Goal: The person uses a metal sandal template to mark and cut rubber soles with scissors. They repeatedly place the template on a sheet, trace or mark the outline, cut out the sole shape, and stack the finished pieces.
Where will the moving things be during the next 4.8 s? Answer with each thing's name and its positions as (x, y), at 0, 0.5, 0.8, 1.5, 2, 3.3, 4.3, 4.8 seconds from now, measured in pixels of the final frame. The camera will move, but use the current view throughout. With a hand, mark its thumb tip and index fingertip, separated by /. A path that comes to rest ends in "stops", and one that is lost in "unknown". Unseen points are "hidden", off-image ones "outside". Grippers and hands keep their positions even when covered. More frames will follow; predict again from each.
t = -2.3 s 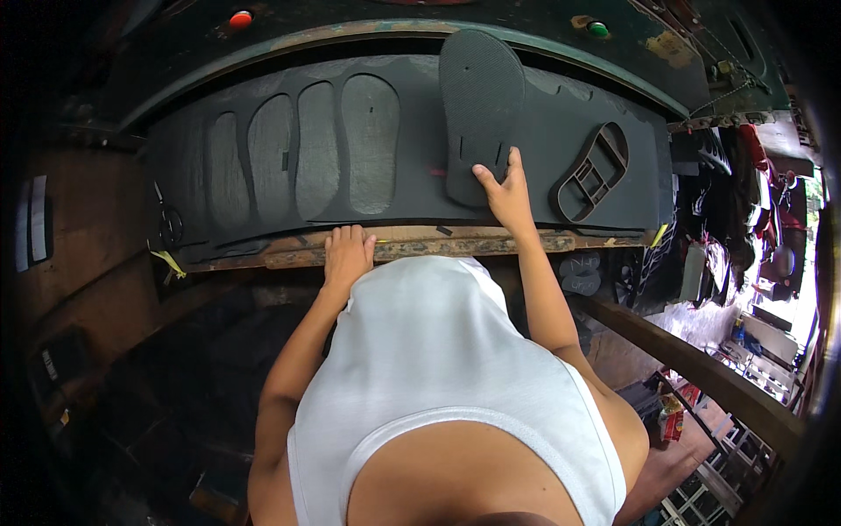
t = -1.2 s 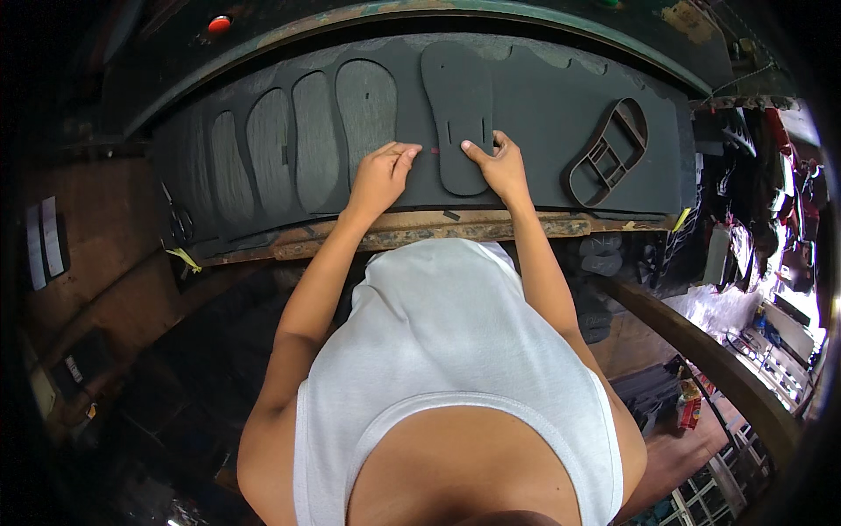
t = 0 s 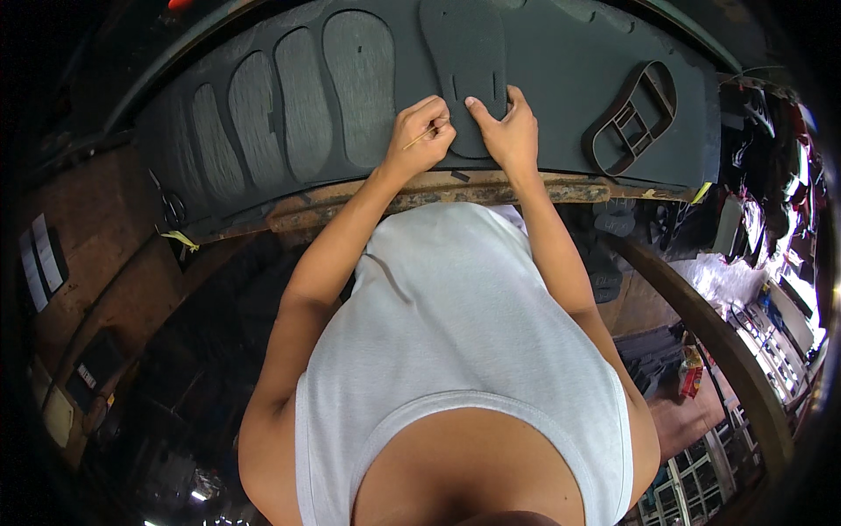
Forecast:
dark gray rubber sole: (467, 66) (467, 66) (514, 66) (500, 67) (508, 66) (525, 85) (524, 86) (512, 66)
thin yellowish stick: (422, 135) (420, 132) (428, 146) (465, 214) (465, 225) (402, 183) stops
left hand: (442, 124)/(432, 126) (443, 120)/(433, 122) (456, 109)/(454, 103) (500, 181)/(473, 199) (503, 188)/(479, 207) (330, 178)/(328, 144) unknown
right hand: (469, 102)/(502, 93) (473, 100)/(502, 93) (519, 94)/(509, 90) (555, 130)/(431, 128) (556, 133)/(439, 127) (518, 117)/(526, 94) (515, 124)/(524, 95) (505, 101)/(514, 75)

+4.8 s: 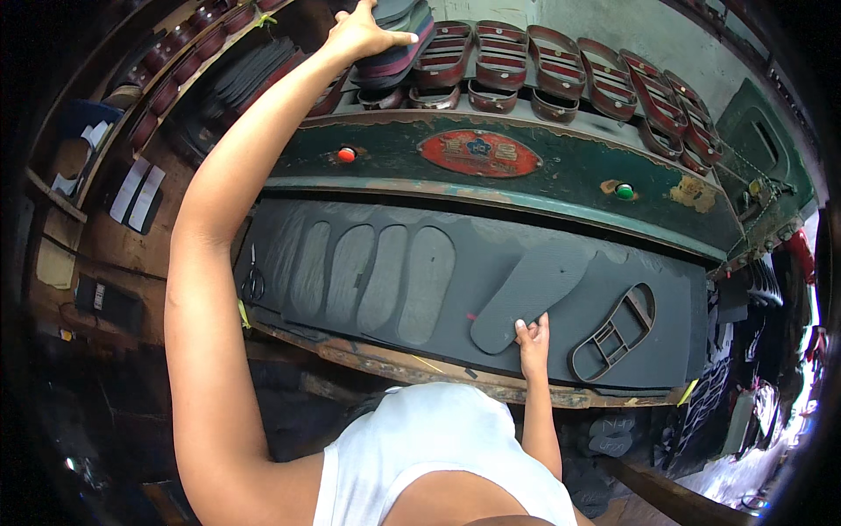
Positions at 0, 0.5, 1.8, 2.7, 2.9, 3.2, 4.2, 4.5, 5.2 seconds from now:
metal sandal template die: (614, 334) (614, 334) (614, 334) (614, 334) (614, 334) (614, 334) (611, 332) (568, 301) (702, 154)
stack of green and gray soles: (392, 11) (355, 5) (553, 334) (509, 311) (510, 311) (506, 316) (385, 11) stops
left hand: (412, 38)/outside (352, 10)/(339, 11) (496, 379)/(497, 322) (470, 345)/(450, 288) (463, 342)/(456, 290) (457, 335)/(461, 292) outside/(318, 6) (541, 362)/(561, 318) (629, 222)/(577, 171)
right hand: (518, 321)/(531, 304) (516, 328)/(524, 308) (531, 323)/(522, 290) (580, 295)/(565, 270) (586, 290)/(566, 269) (601, 316)/(592, 288) (590, 350)/(610, 319) (545, 311)/(557, 271) (626, 124)/(616, 82)

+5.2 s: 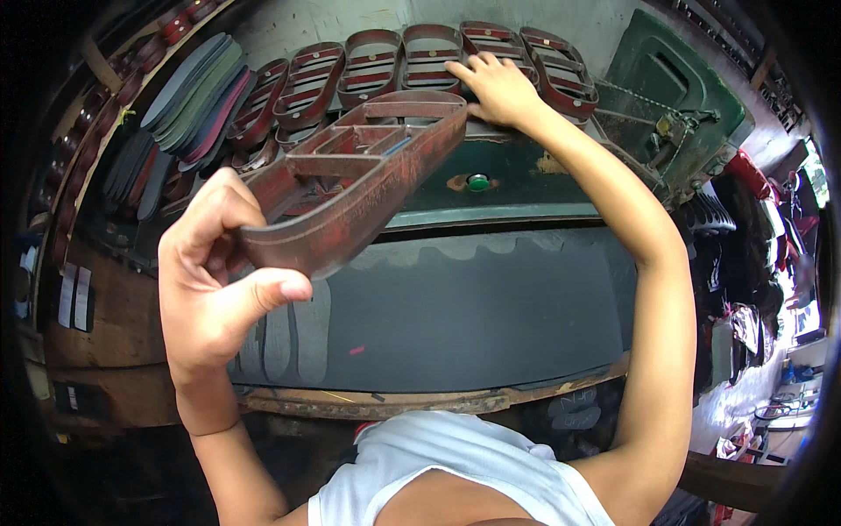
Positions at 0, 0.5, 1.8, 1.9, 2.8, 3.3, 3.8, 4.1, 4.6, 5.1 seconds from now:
metal sandal template die: (352, 178) (431, 147) (466, 224) (436, 263) (355, 322) (359, 270) (359, 270) (363, 258) (349, 254) (462, 235)
large dark rubber sheet with cutouts: (407, 316) (407, 316) (407, 316) (407, 316) (407, 316) (407, 316) (419, 271) (408, 274) (395, 275) (372, 272)
left hand: (319, 293)/(256, 256) (432, 198)/(398, 171) (495, 307)/(474, 281) (467, 357)/(443, 330) (375, 368)/(369, 365) (331, 332)/(332, 319) (334, 297)/(331, 281) (390, 312)/(382, 274) (362, 275)/(359, 256) (492, 272)/(488, 248)
right hand: (473, 104)/(448, 62) (467, 68)/(463, 50) (497, 66)/(472, 42) (497, 70)/(473, 46) (512, 98)/(502, 68) (588, 282)/(626, 280) (605, 279)/(628, 282) (617, 280)/(632, 281) (588, 278)/(596, 275) (549, 280)/(551, 272)

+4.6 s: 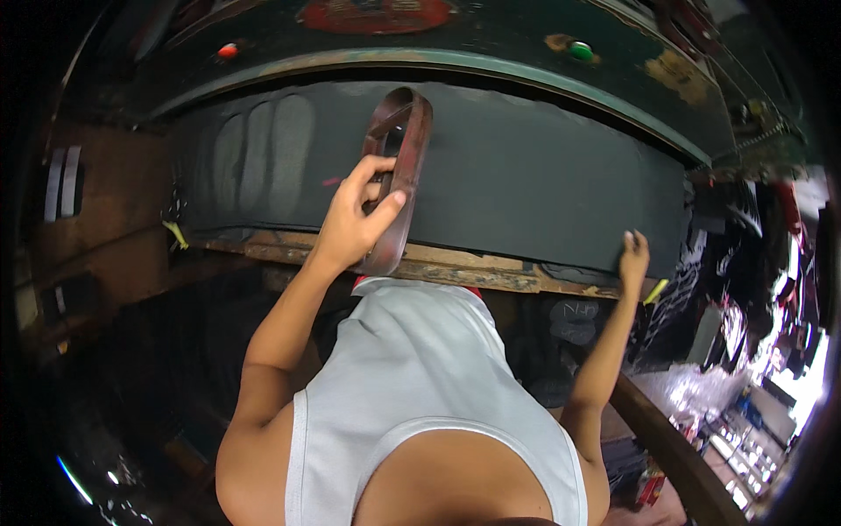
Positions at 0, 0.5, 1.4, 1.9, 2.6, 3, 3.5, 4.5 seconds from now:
metal sandal template die: (393, 178) (530, 171) (562, 175) (566, 184) (566, 181) (566, 181) (572, 190) (572, 190)
large dark rubber sheet with cutouts: (427, 171) (405, 165) (418, 166) stops
left hand: (404, 199)/(401, 170) (551, 217)/(551, 187) (547, 168)/(522, 140) (546, 183)/(526, 151) (527, 228)/(533, 176) (526, 230)/(534, 179) (527, 218)/(526, 174) (149, 103)/(152, 95)
right hand: (628, 235)/(635, 232) (594, 227)/(597, 217) (574, 231)/(578, 179) (579, 236)/(582, 186) (577, 238)/(584, 187) (580, 239)/(584, 189) (592, 223)/(593, 186) (587, 103)/(629, 46)

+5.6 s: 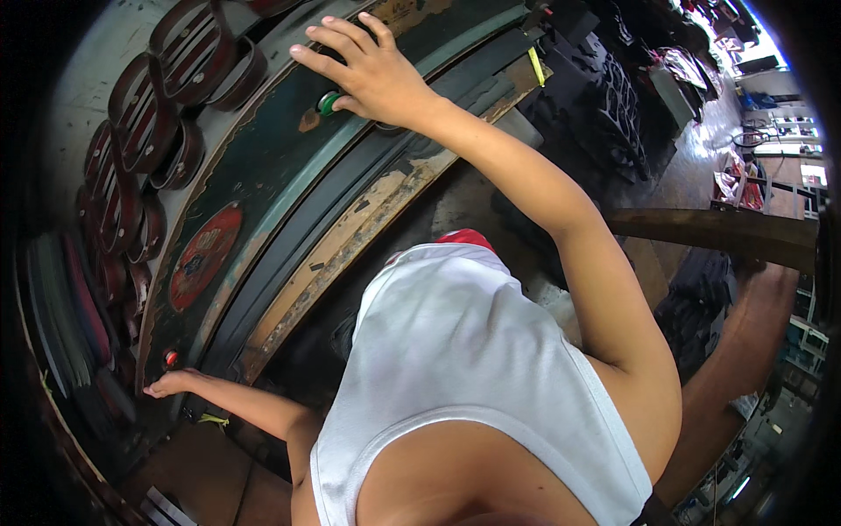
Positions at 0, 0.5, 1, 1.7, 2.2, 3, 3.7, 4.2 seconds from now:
metal sandal template die: (388, 124) (388, 124) (388, 124) (388, 124) (388, 124) (388, 124) (422, 157) (501, 102)
large wooden cutting board: (348, 226) (348, 226) (348, 226) (325, 238) (320, 243) (325, 249) (424, 293) (424, 293)
left hand: (149, 390)/(144, 391) (267, 322)/(264, 323) (268, 309)/(269, 304) (277, 301)/(276, 295) (275, 297)/(271, 292) (280, 306)/(280, 302) (352, 339)/(331, 326) (340, 358)/(312, 351)
right hand: (335, 104)/(292, 61) (389, 237)/(370, 218) (372, 240)/(364, 213) (368, 233)/(362, 205) (363, 229)/(361, 197) (369, 238)/(361, 207) (459, 219)/(431, 174) (523, 163)/(515, 120)

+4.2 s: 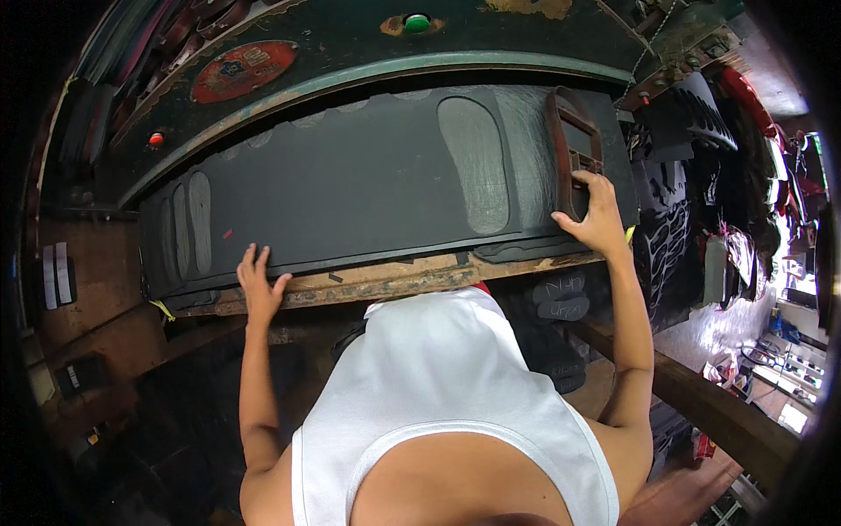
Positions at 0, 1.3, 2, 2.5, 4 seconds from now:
metal sandal template die: (576, 158) (578, 150) (578, 150) (582, 149) (451, 145)
large dark rubber sheet with cutouts: (335, 184) (312, 180) (392, 180) (370, 172) (380, 140)
left hand: (283, 274)/(265, 249) (123, 195)/(117, 178) (319, 281)/(323, 239) (262, 239)/(280, 210) (452, 222)/(446, 165)
right hand: (561, 216)/(578, 174) (580, 36)/(574, 35) (591, 214)/(588, 159) (565, 207)/(574, 152) (490, 215)/(494, 156)

